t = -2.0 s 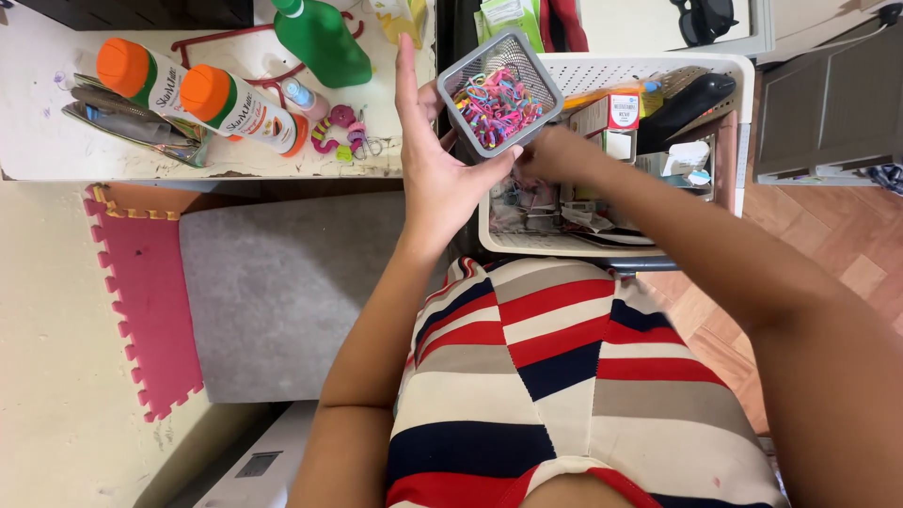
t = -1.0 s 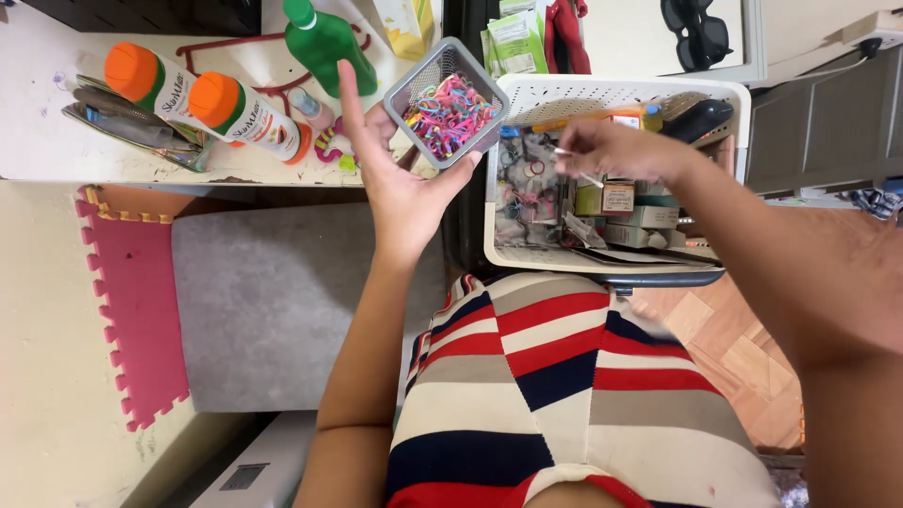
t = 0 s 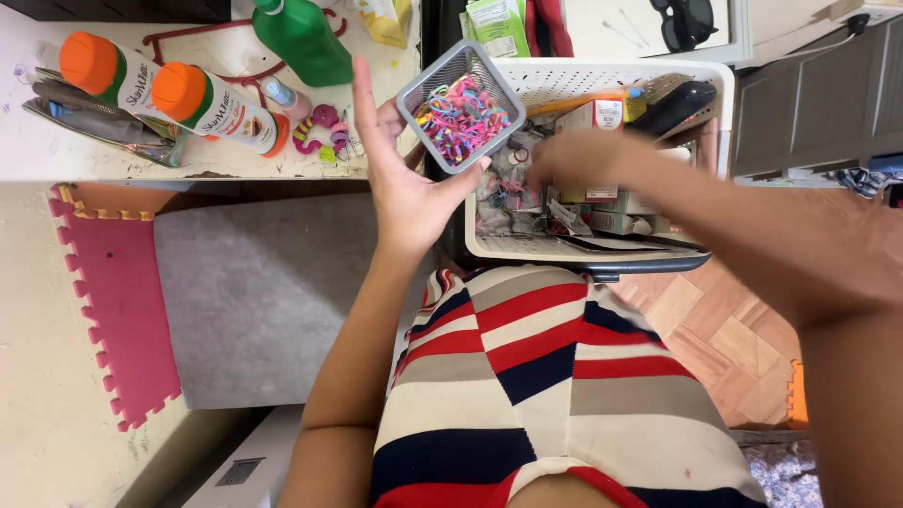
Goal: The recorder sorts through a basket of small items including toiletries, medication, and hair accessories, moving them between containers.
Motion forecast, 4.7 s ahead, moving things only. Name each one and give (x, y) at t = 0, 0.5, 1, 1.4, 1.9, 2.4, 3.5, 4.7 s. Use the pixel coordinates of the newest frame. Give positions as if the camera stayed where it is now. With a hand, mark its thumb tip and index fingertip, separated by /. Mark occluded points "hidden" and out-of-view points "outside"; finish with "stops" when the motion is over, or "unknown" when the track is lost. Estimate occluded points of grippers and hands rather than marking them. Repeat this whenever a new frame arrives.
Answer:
gray mesh cup of colorful hair ties: (460, 107) (437, 96) (449, 114) (457, 110) (458, 115) (457, 109) (467, 100) (502, 99)
black cosmetic tube: hidden (571, 64) (604, 38) (630, 17) stops
crumpled white sachet: (567, 219) (567, 219) (567, 219) (577, 167) (589, 105) (600, 31) (613, 18) (613, 18)
white digital thermometer: hidden hidden hidden hidden (552, 205) (552, 205) (585, 167) (712, 112)
left hand: (481, 158)/(358, 72) (468, 150)/(335, 79) (471, 165)/(350, 84) (479, 162)/(356, 78) (477, 166)/(357, 83) (478, 163)/(358, 79) (485, 157)/(364, 64) (510, 158)/(407, 49)
right hand: (551, 186)/(537, 187) (605, 93)/(572, 83) unknown

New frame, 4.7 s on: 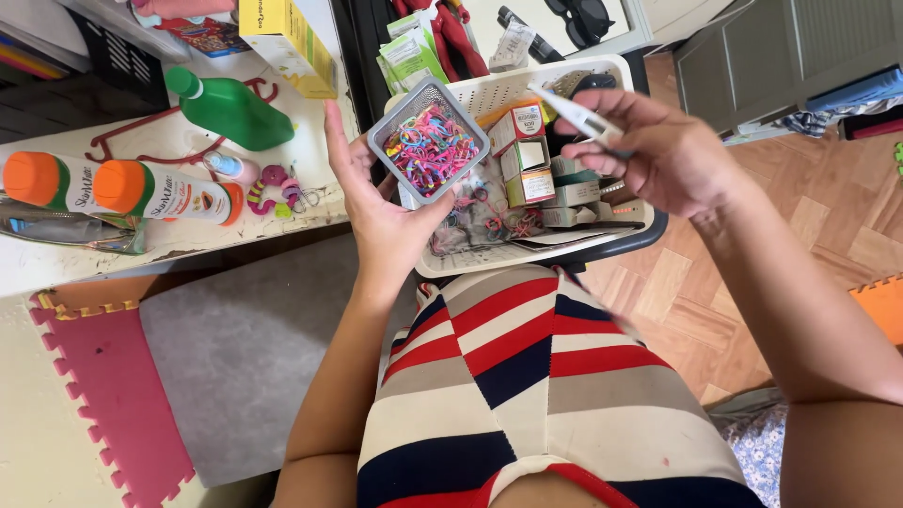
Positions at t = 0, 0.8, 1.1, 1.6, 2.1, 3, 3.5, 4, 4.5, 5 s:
gray mesh cup of colorful hair ties: (427, 140) (429, 140) (425, 145) (432, 145) (431, 147) (430, 158) (433, 162) (440, 170) (474, 189) (528, 178)
white digital thermometer: (580, 119) (589, 123) (632, 147) (611, 183) hidden hidden hidden hidden hidden hidden
long glossy black case: (590, 92) (590, 92) (590, 92) (590, 92) (590, 92) (584, 160) (568, 151) (598, 161) stops
left hand: (452, 188)/(331, 116) (452, 187)/(332, 118) (448, 192)/(325, 119) (454, 193)/(335, 119) (454, 194)/(333, 120) (454, 205)/(331, 123) (456, 207)/(336, 128) (468, 212)/(343, 151) (506, 219)/(385, 200) (557, 213)/(436, 182)
right hand: (612, 138)/(577, 107) (624, 140)/(606, 105) (645, 159)/(637, 133) (625, 184)/(617, 170) (605, 183)/(606, 161) (607, 181)/(604, 158) (586, 163)/(581, 145) (589, 113)/(574, 106) (664, 170)/(681, 159) (731, 116)/(753, 74)

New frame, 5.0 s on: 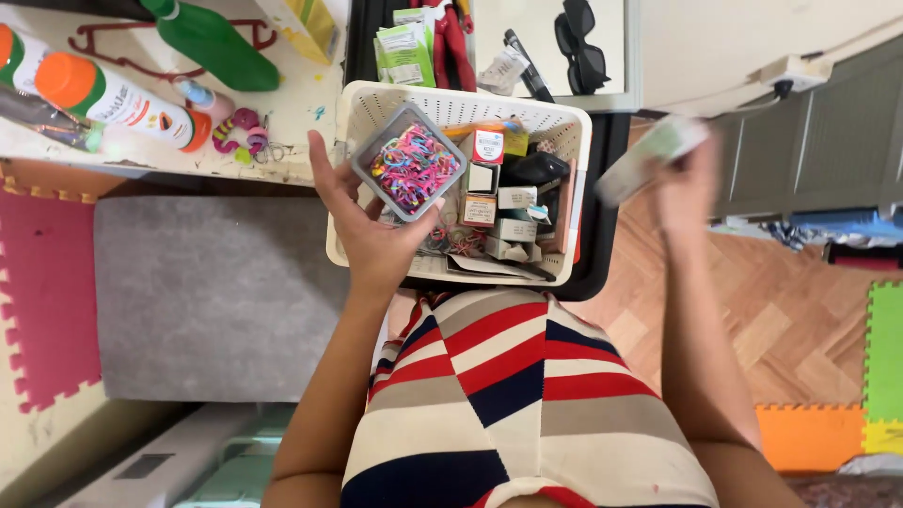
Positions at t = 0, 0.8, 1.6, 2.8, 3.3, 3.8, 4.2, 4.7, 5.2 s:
gray mesh cup of colorful hair ties: (408, 162) (402, 162) (422, 164) (411, 166) (390, 169) (305, 164) (300, 175) (344, 173) (353, 158)
white remote control: (649, 159) hidden (585, 109) hidden (558, 160) stops
left hand: (434, 204)/(309, 140) (436, 204)/(305, 149) (459, 202)/(337, 159) (440, 202)/(326, 164) (428, 200)/(310, 173) (358, 198)/(209, 190) (339, 205)/(206, 183) (369, 211)/(243, 153) (386, 206)/(257, 124)
right hand: (646, 163)/(671, 128) (538, 151)/(535, 138) (580, 204)/(552, 144) (528, 184)/(504, 169) (496, 224)/(505, 201) (492, 161)/(493, 159) (466, 182)/(468, 169) (469, 136)/(470, 126) (481, 150)/(475, 144)

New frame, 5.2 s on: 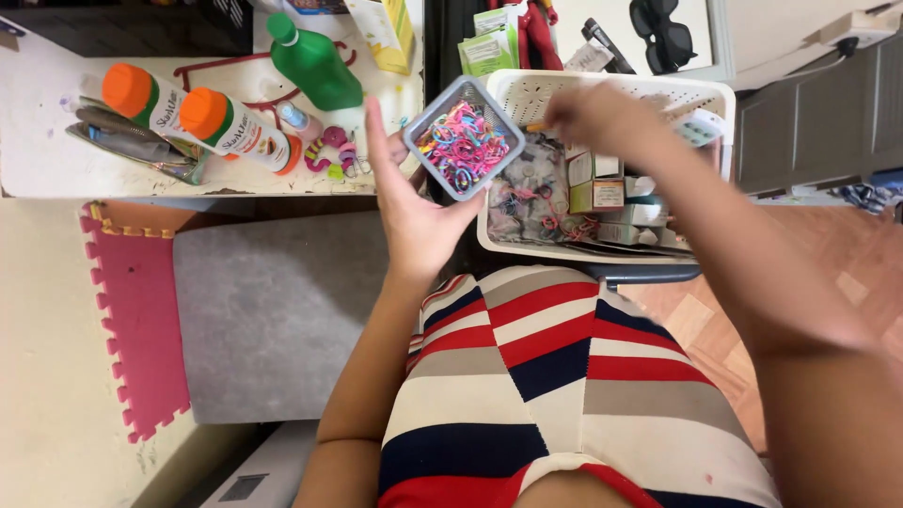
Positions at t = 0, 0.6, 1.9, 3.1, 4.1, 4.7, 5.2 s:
gray mesh cup of colorful hair ties: (463, 138) (458, 147) (537, 156) (538, 147) (539, 133) (552, 134) (554, 137)
left hand: (489, 188)/(371, 105) (480, 194)/(362, 123) (546, 208)/(460, 100) (545, 197)/(455, 95) (551, 181)/(454, 103) (565, 181)/(475, 96) (564, 186)/(479, 96)
right hand: (560, 130)/(552, 125) (550, 174)/(544, 169) (584, 120)/(578, 96) (610, 158)/(607, 146) (562, 179)/(551, 166) (590, 247)/(592, 254) (613, 231)/(604, 230)

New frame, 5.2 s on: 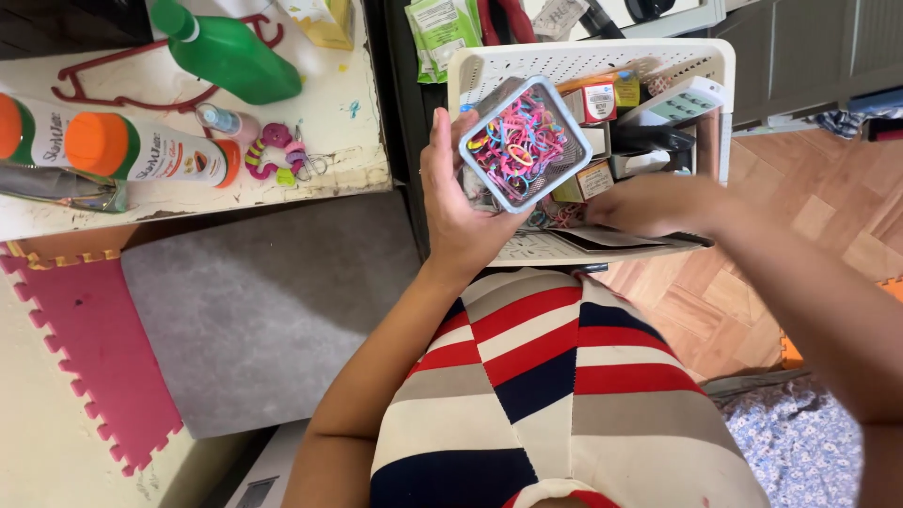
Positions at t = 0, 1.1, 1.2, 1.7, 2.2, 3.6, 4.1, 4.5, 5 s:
gray mesh cup of colorful hair ties: (523, 144) (533, 140) (533, 141) (541, 140) (539, 145) (542, 157) (546, 173) (540, 168) (513, 169)
bunch of pink and yellow hair ties: (569, 216) hidden hidden (625, 174) (533, 137) (537, 147) (526, 151) (517, 154) (506, 157)
small metal scissors: hidden hidden hidden hidden hidden outside (430, 31) (315, 54) (308, 170)
left hand: (541, 191)/(434, 114) (552, 188)/(456, 109) (551, 187)/(453, 109) (552, 187)/(463, 102) (555, 196)/(463, 105) (559, 210)/(461, 122) (551, 219)/(493, 141) (546, 219)/(501, 142) (541, 222)/(456, 144)
right hand: (594, 219)/(584, 216) (552, 237)/(543, 229) (551, 233)/(542, 227) (638, 174)/(620, 164) (575, 159)/(545, 138) outside (444, 17)/(453, 10) (338, 70)/(339, 52) (680, 105)/(678, 107)

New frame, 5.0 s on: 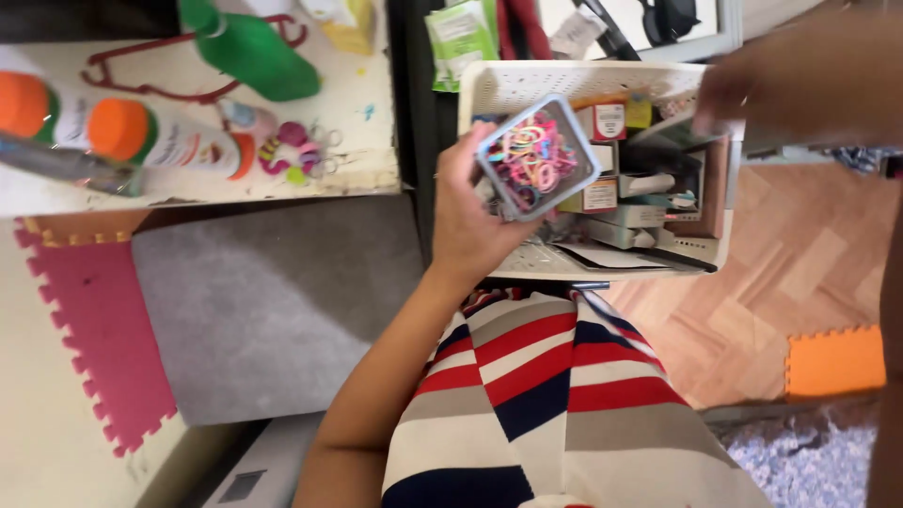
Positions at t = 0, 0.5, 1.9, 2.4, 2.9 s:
left hand: (557, 213)/(480, 128) (541, 201)/(464, 119) (548, 202)/(475, 122) stops
right hand: (703, 104)/(699, 106) (591, 243)/(571, 238) (558, 234)/(545, 223) (557, 240)/(535, 221) (541, 230)/(541, 197)

